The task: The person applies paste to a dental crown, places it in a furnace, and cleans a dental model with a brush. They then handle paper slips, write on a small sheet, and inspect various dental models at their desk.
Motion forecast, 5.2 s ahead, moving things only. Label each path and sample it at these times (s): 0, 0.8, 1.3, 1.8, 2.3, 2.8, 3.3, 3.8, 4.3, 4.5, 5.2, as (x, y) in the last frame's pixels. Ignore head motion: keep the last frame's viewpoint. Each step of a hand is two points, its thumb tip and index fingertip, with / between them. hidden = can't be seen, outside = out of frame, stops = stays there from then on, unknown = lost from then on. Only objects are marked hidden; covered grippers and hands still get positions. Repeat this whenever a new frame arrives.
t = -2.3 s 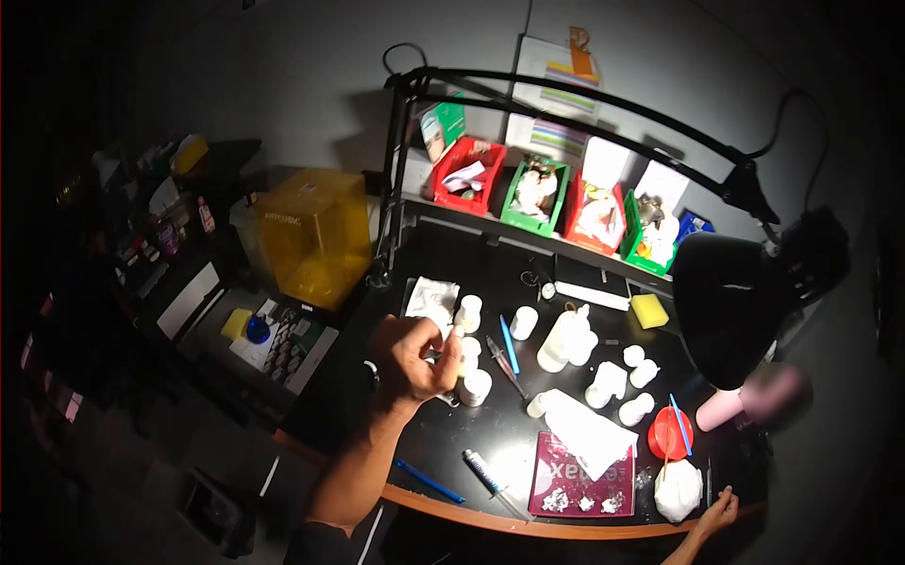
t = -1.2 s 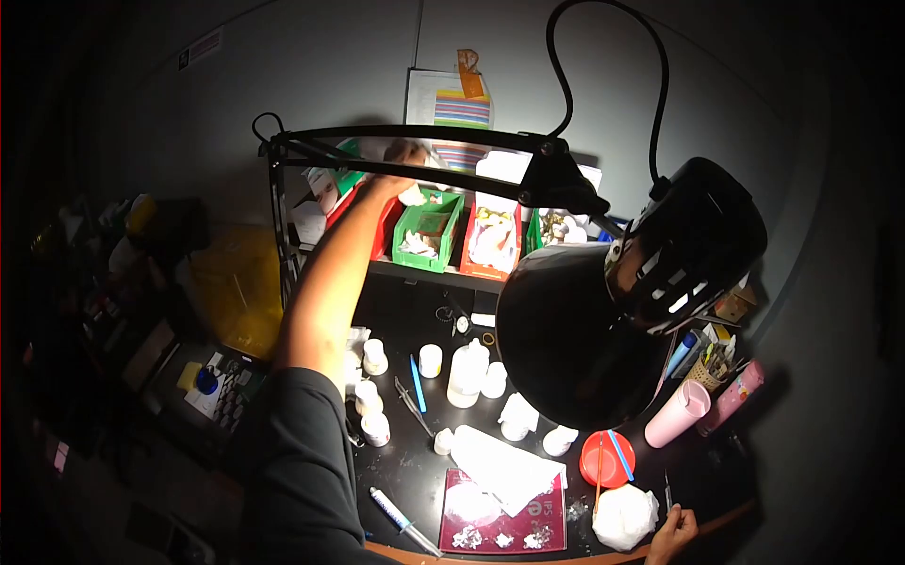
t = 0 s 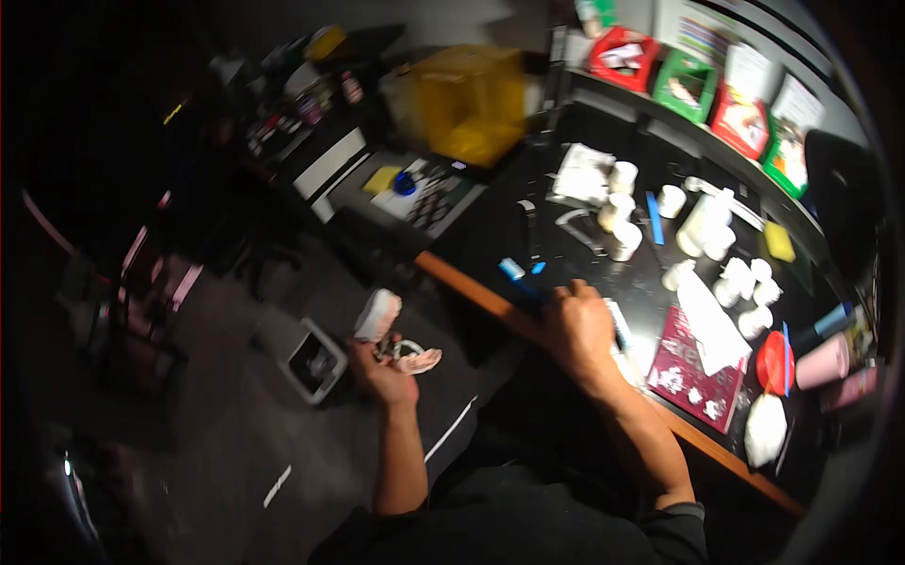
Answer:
dental model on metal articulator: (392, 336) (352, 362) (352, 367) (347, 366) (365, 364) (375, 364) (431, 379) (439, 389) stops
blue toothbrush: (529, 285) (398, 392) (387, 390) (391, 389) (407, 387) (420, 395) (449, 410) (454, 413) stops
left hand: (349, 337)/(365, 319) (321, 383)/(334, 361) (325, 387)/(341, 364) (318, 388)/(332, 363) (332, 376)/(350, 359) (342, 367)/(362, 366) (416, 355)/(423, 378) (425, 365)/(432, 387) stops
right hand: (545, 310)/(560, 301) (434, 419)/(415, 389) (420, 419)/(407, 389) (422, 417)/(407, 385) (443, 418)/(425, 383) (460, 418)/(439, 388) (485, 412)/(467, 404) (481, 416)/(467, 409) (485, 417)/(471, 410) stops

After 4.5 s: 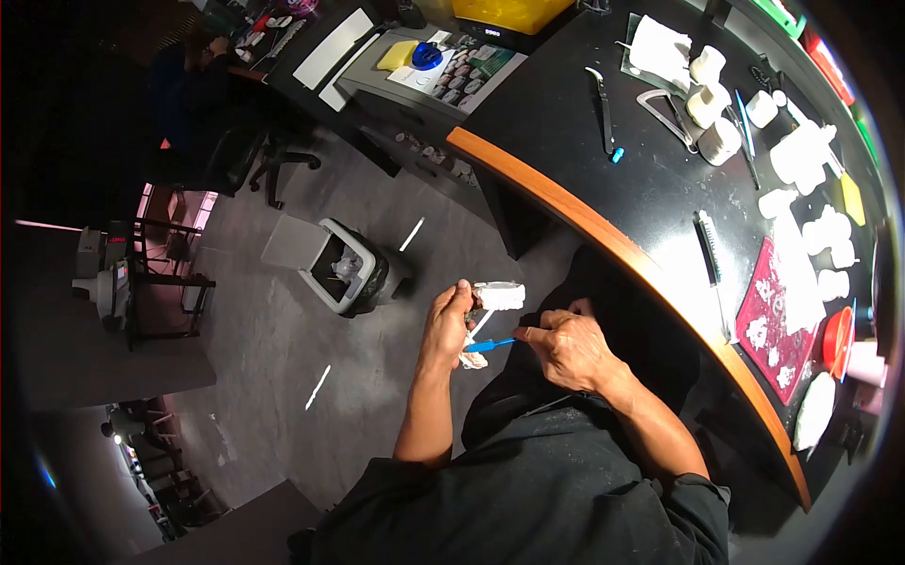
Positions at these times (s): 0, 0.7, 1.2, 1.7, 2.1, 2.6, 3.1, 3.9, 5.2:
dental model on metal articulator: (486, 314) (487, 314) (467, 317) (464, 315) (461, 314) (427, 297) (503, 262) hidden hidden
blue toothbrush: (501, 343) (503, 341) (492, 342) (510, 332) (510, 327) (536, 304) (644, 224) stops
left hand: (462, 277)/(471, 304) (462, 276)/(472, 304) (423, 283)/(463, 280) (419, 287)/(461, 279) (417, 289)/(453, 281) (378, 276)/(416, 258) (443, 256)/(481, 220) (583, 133)/(556, 104) (580, 124)/(561, 107)
right hand: (543, 342)/(524, 332) (545, 346)/(524, 337) (536, 342)/(522, 330) (548, 336)/(536, 326) (546, 334)/(531, 319) (590, 318)/(579, 291) (622, 284)/(616, 233) unknown

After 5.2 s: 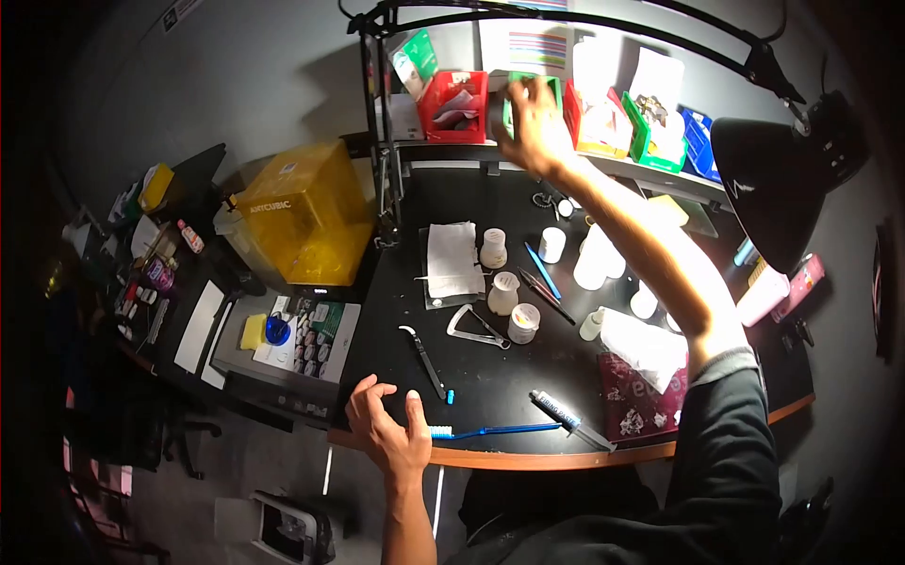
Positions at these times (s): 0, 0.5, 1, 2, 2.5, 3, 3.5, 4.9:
small white-capped powder jar: (493, 249) (491, 232) (483, 223) stops
small white-capped powder jar: (503, 292) (503, 292) (504, 292) (486, 246) stops
small white-capped powder jar: (523, 323) (523, 323) (523, 323) (523, 323) (529, 306) (527, 221) (512, 227) (513, 223)
left hand: (411, 397)/(392, 392) (411, 396)/(391, 392) (429, 326)/(399, 292) (433, 300)/(416, 252) (428, 290)/(431, 270) (425, 289)/(428, 270) (427, 286)/(429, 270) (420, 287)/(421, 273)
right hand: (499, 129)/(513, 101) (498, 237)/(490, 216) (499, 301)/(500, 272) (544, 267)/(542, 262) (530, 314)/(520, 288) (523, 227)/(527, 205) (517, 230)/(532, 214) (600, 228)/(610, 217)

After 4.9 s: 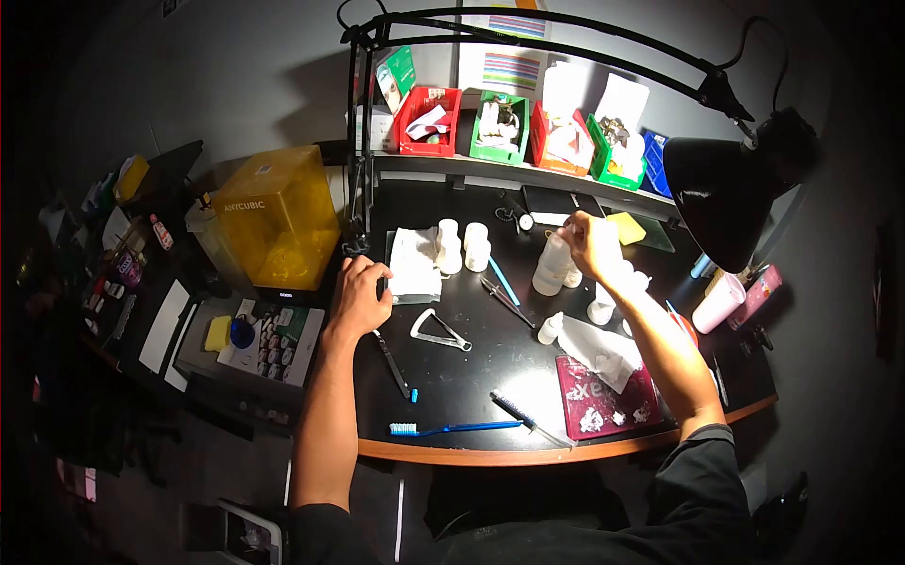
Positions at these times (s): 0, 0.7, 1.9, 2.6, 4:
large clear squeeze bottle: (554, 263) (507, 227) stops
light blue handled tool: (503, 281) (503, 281) (460, 318) (465, 310) (465, 310)
metal forceps: (506, 301) (506, 301) (456, 301) stops
left hand: (386, 290)/(387, 277) (409, 289)/(406, 284) (396, 311)/(395, 309) (409, 303)/(389, 311) (594, 367)/(603, 354)
right hand: (559, 239)/(568, 229) (506, 218)/(520, 189) (462, 312)/(476, 308) (549, 453)/(553, 438) (668, 399)/(667, 393)

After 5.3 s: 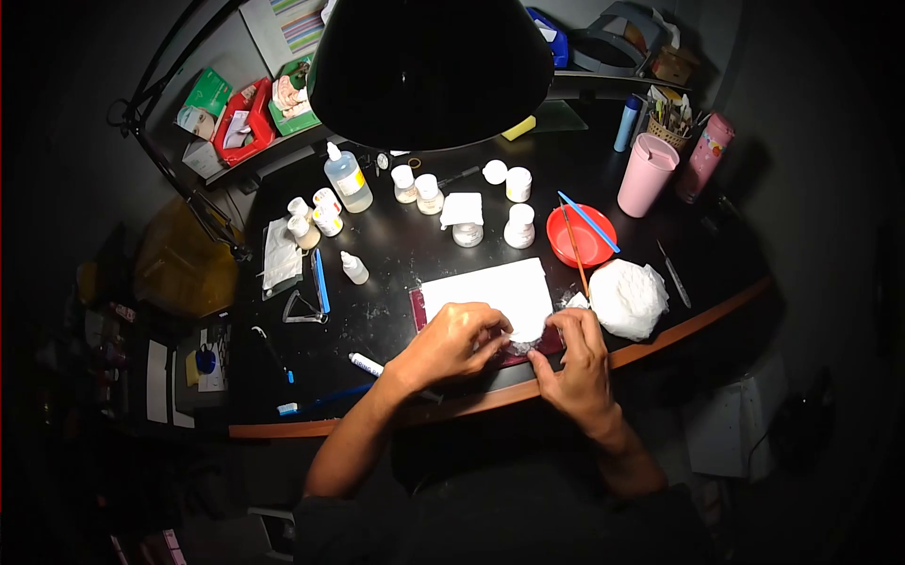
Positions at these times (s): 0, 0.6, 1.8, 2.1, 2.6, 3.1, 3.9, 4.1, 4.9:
small white-capped powder jar: (404, 184) (404, 184) (404, 184) (404, 184) (404, 184) (404, 184) (406, 193) (404, 208) (403, 220)
white paper towel sheet: (489, 295) (469, 299) (452, 243) (454, 232) (471, 307) (482, 321) stops
maroon mixing slab: (488, 336) (473, 332) (493, 325) (493, 324) (423, 338) stops
left hand: (504, 342)/(506, 329) (463, 374)/(433, 285) (486, 370)/(488, 285) (486, 373)/(491, 287) (476, 454)/(458, 370) (442, 401)/(425, 385) (392, 187)/(407, 152) (402, 187)/(415, 159) (416, 207)/(427, 179)
right hand: (534, 355)/(547, 317) (518, 307)/(512, 294) (503, 225)/(501, 216) (511, 208)/(509, 202) (530, 329)/(514, 316) (539, 368)/(516, 346) (602, 330)/(599, 324) stops

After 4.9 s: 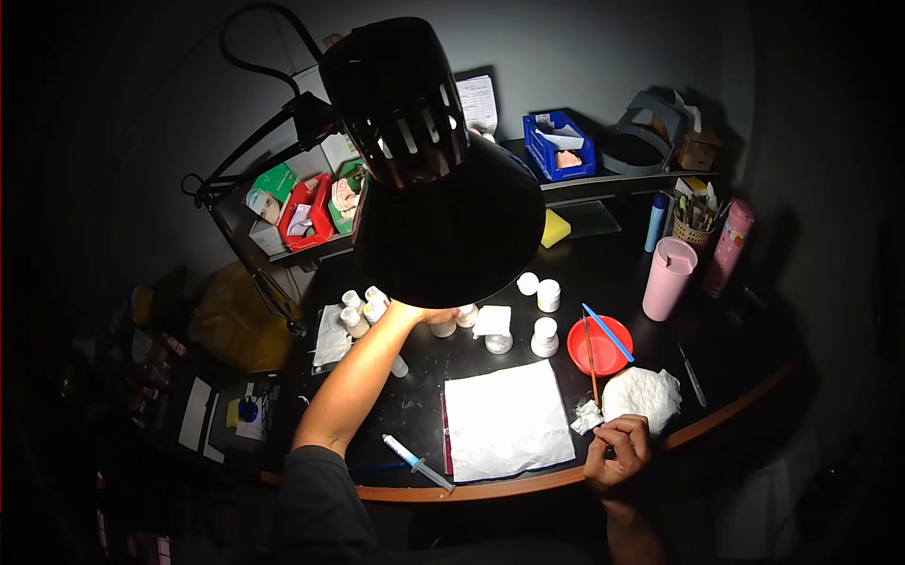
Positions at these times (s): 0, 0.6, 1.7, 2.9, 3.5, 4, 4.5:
small jar topped with white tissue: (495, 329) (502, 326) (488, 299) stops
small white-capped powder jar: (544, 336) (544, 336) (539, 329) (520, 309) stops
white paper towel sheet: (508, 421) (508, 421) (508, 421) (504, 419) (493, 408) (478, 380) (449, 386)
maroon mixing slab: (445, 431) (445, 431) (445, 431) (442, 405) (431, 398) (423, 369) (407, 393)
left hand: (454, 314)/(466, 288) (499, 341)/(522, 288) (535, 334)/(555, 304) (478, 473)/(479, 458) (468, 456)/(464, 446) (456, 422)/(451, 410) (320, 465)/(318, 451)
right hand: (604, 438)/(600, 433) (607, 439)/(602, 433) (608, 439)/(603, 434) (566, 460)/(570, 442) (559, 442)/(558, 424) (543, 408)/(543, 395) (463, 453)/(457, 437)

